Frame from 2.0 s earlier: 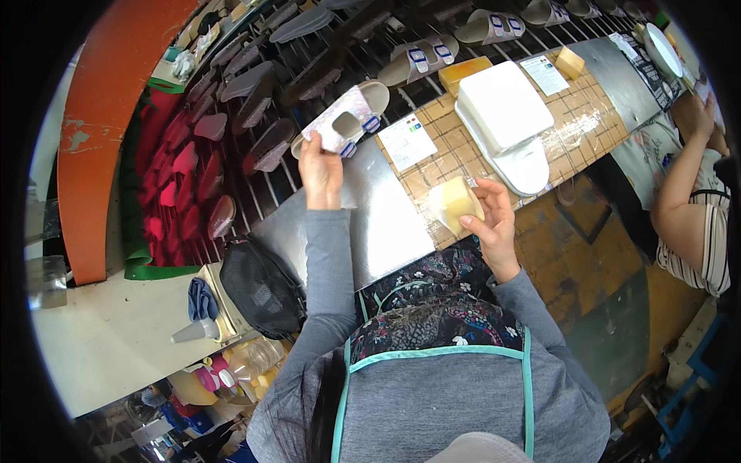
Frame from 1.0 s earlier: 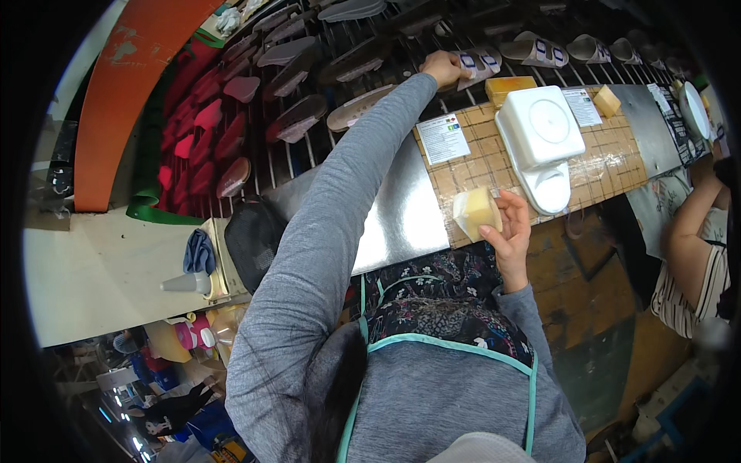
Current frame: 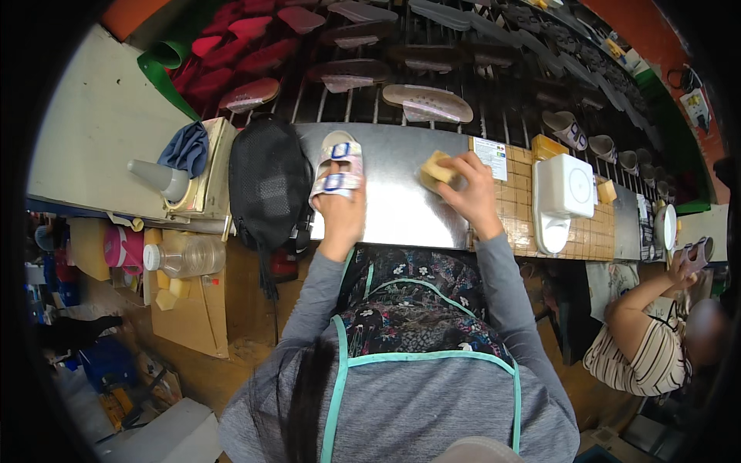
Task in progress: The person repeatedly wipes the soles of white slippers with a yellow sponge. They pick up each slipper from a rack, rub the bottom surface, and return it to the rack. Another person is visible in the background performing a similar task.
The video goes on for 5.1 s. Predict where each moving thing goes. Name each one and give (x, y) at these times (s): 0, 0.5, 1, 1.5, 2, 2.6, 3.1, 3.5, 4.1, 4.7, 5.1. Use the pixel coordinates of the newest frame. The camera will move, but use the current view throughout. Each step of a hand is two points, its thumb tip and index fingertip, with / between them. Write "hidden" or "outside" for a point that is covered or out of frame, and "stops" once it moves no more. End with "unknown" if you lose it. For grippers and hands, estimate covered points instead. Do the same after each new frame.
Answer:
yellow sponge: (438, 171) (577, 276) (573, 264) (580, 280) (574, 271) (570, 252) (468, 241) (475, 205) (477, 232) (503, 235) (474, 230)
white slipper with blue buckles: (338, 170) (419, 217) (414, 188) (398, 167) (443, 210) (466, 199) (465, 220) (457, 220) (501, 193) (516, 159) (486, 152)
left hand: (360, 179)/(336, 161) (433, 240)/(435, 208) (419, 207)/(413, 191) (405, 182)/(394, 191) (439, 222)/(436, 210) (413, 176)/(449, 173) (408, 197)/(446, 189) (406, 196)/(445, 188) (443, 162)/(485, 165) (427, 152)/(470, 132) (392, 143)/(439, 130)
right hand: (443, 185)/(444, 161) (578, 282)/(588, 272) (572, 269)/(586, 263) (578, 287)/(591, 283) (571, 277)/(585, 274) (567, 258)/(579, 247) (478, 262)/(487, 230) (482, 231)/(494, 202) (482, 256)/(492, 231) (495, 254)/(522, 223) (462, 246)/(494, 231)

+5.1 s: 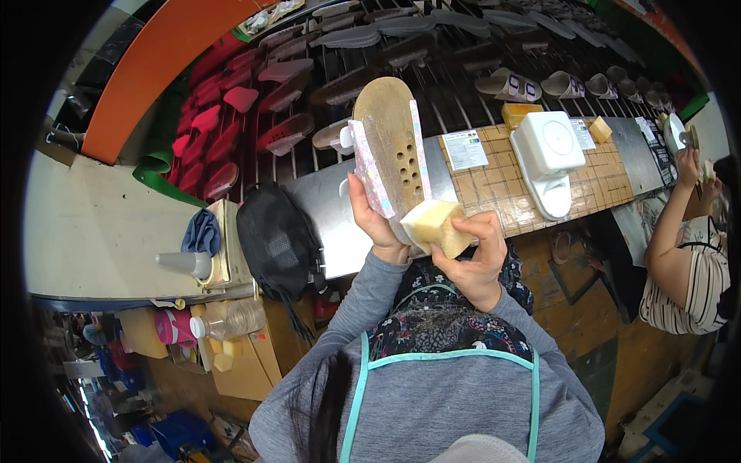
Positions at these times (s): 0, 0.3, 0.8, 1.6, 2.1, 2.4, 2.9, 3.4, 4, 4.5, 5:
yellow sponge: (437, 227) (454, 218) (441, 225) (548, 217) (517, 235) (430, 263) (409, 219) (403, 236) (412, 241) (417, 231) (411, 219)
white slipper with blue buckles: (390, 159) (374, 164) (384, 152) (360, 152) (416, 186) (422, 217) (396, 240) (402, 208) (379, 160) (373, 176) (360, 186)
left hand: (342, 179)/(376, 150) (330, 183)/(359, 152) (338, 166)/(365, 137) (389, 164)/(411, 143) (416, 147)/(452, 152) (404, 164)/(435, 170) (380, 185)/(404, 195) (378, 154)/(398, 166) (315, 141)/(345, 145) (308, 156)/(339, 144) (295, 163)/(335, 140)
right hand: (434, 245)/(452, 221) (449, 235)/(466, 208) (443, 253)/(448, 219) (537, 232)/(550, 215) (512, 259)/(536, 222) (443, 285)/(433, 261) (429, 240)/(415, 214) (421, 256)/(407, 234) (424, 262)/(423, 235) (419, 242)/(430, 223) (414, 243)/(417, 219)

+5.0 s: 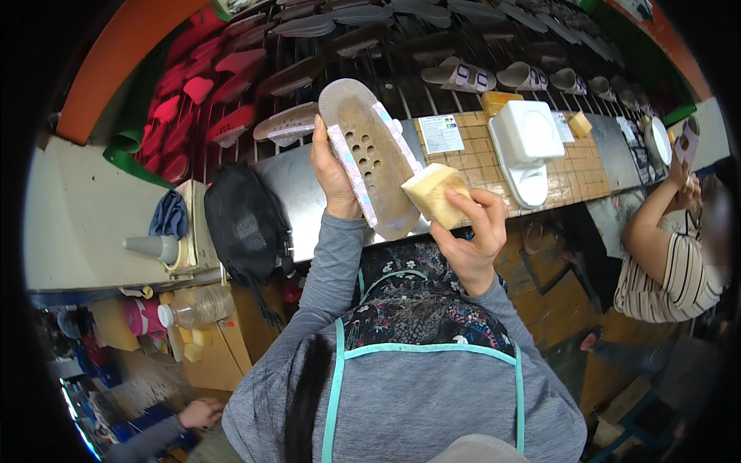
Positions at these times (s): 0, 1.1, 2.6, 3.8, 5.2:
yellow sponge: (439, 194) (427, 229) (484, 189) (559, 208) (473, 192)
white slipper with blue buckles: (368, 159) (374, 139) (350, 80) (348, 71) (348, 71)
white slipper with blue buckles: (459, 75) (459, 75) (459, 75) (450, 172) (461, 188)
left hand: (307, 122)/(356, 101) (326, 101)/(355, 92) (340, 96)/(332, 97) (473, 193)/(462, 172) (415, 169)/(453, 166)
right hand: (436, 222)/(449, 194) (432, 251)/(435, 226) (484, 204)/(505, 181) (562, 213)/(574, 202) (486, 219)/(487, 191)

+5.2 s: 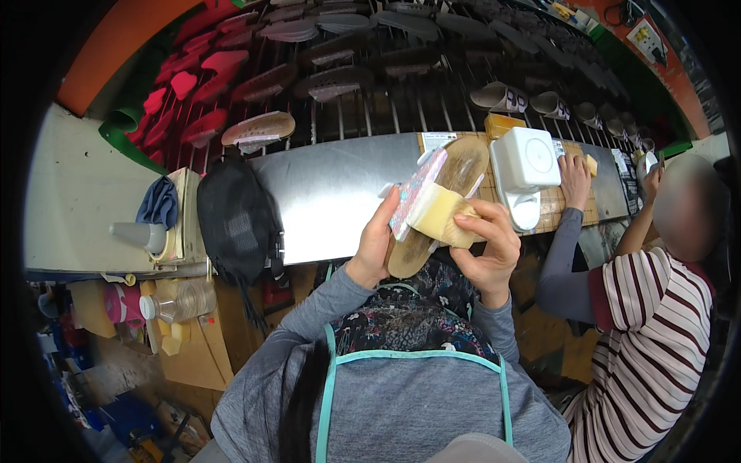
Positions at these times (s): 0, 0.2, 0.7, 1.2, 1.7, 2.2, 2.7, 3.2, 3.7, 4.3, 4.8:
yellow sponge: (443, 215) (443, 226) (454, 233) (461, 218) (450, 207) (451, 227) (548, 232) (484, 230) (451, 200) (441, 221) (448, 232)
white slipper with blue buckles: (437, 206) (451, 185) (443, 135) (433, 140) (415, 135) (422, 134) (463, 124) (446, 188) (428, 220) (429, 194) (429, 146)
left hand: (390, 187)/(429, 186) (404, 165)/(445, 165) (393, 153)/(435, 138) (374, 151)/(416, 133) (361, 146)/(399, 126) (374, 137)/(413, 118) (343, 123)/(385, 100) (426, 129)/(448, 140) (420, 163)/(437, 173) (417, 134)/(434, 150) (386, 89)/(410, 106)
right hand: (454, 242)/(456, 216) (456, 250)/(455, 226) (453, 256)/(477, 225) (452, 236)/(481, 220) (447, 234)/(462, 208) (449, 250)/(463, 224) (541, 243)/(555, 230) (485, 257)/(508, 227) (466, 225)/(467, 199) (452, 245)/(451, 218) (457, 256)/(461, 227)

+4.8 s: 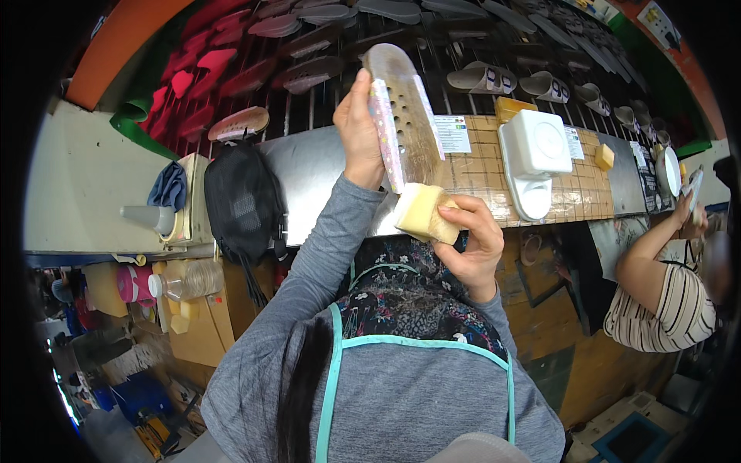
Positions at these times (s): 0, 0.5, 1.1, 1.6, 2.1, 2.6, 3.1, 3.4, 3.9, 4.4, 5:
yellow sponge: (427, 213) (442, 207) (425, 207) (409, 169) (422, 228) (455, 215) (532, 177) (548, 205) (550, 227) (546, 228) (489, 190)
white slipper with blue buckles: (403, 125) (393, 136) (363, 137) (388, 140) (389, 135) (422, 155) (420, 146) (367, 85) (349, 90) stops
white slipper with blue buckles: (483, 79) (483, 79) (483, 79) (483, 79) (483, 79) (483, 79) (483, 79) (483, 79) (478, 72) (493, 136) (484, 193)
left hand: (359, 72)/(386, 88) (336, 91)/(371, 84) (307, 97)/(344, 86) (347, 86)/(378, 97) (344, 83)/(380, 79) (403, 96)/(423, 111) (378, 112)/(404, 117) (355, 90)/(352, 93) (452, 83)/(436, 75) (471, 161)/(454, 161) (408, 164)/(457, 165)
right hand: (438, 239)/(439, 208) (441, 222)/(462, 198) (424, 233)/(432, 205) (418, 201)/(423, 164) (427, 249)/(430, 229) (454, 238)/(464, 215) (524, 192)/(543, 180) (537, 215)/(557, 206) (544, 235)/(566, 229) (539, 236)/(562, 226) (490, 222)/(508, 194)

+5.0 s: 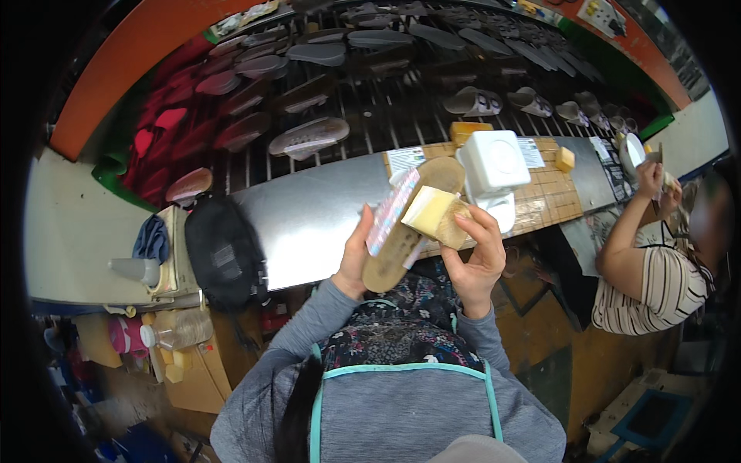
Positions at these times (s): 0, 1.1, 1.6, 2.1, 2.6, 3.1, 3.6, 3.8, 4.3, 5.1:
yellow sponge: (437, 216) (395, 238) (404, 240) (392, 241) (401, 237) (381, 231) (433, 245) (512, 235) (509, 224) (402, 219)
white slipper with blue buckles: (411, 223) (364, 225) (396, 175) (397, 168) (318, 172) (295, 170) (337, 160) (382, 168) (355, 191) (355, 239)
left hand: (360, 204)/(407, 197) (345, 201)/(390, 188) (344, 162)/(398, 146) (317, 170)/(370, 145) (283, 182)/(320, 153) (276, 174)/(310, 144) (298, 153)/(321, 136) (286, 191)/(309, 146) (321, 162)/(349, 145) (372, 181)/(394, 192)
right hand: (444, 245)/(453, 217) (412, 259)/(403, 236) (412, 267)/(422, 235) (395, 270)/(408, 244) (397, 256)/(412, 233) (387, 255)/(394, 223) (439, 264)/(445, 239) (510, 246)/(522, 229) (511, 243)/(519, 216) (421, 241)/(415, 214)

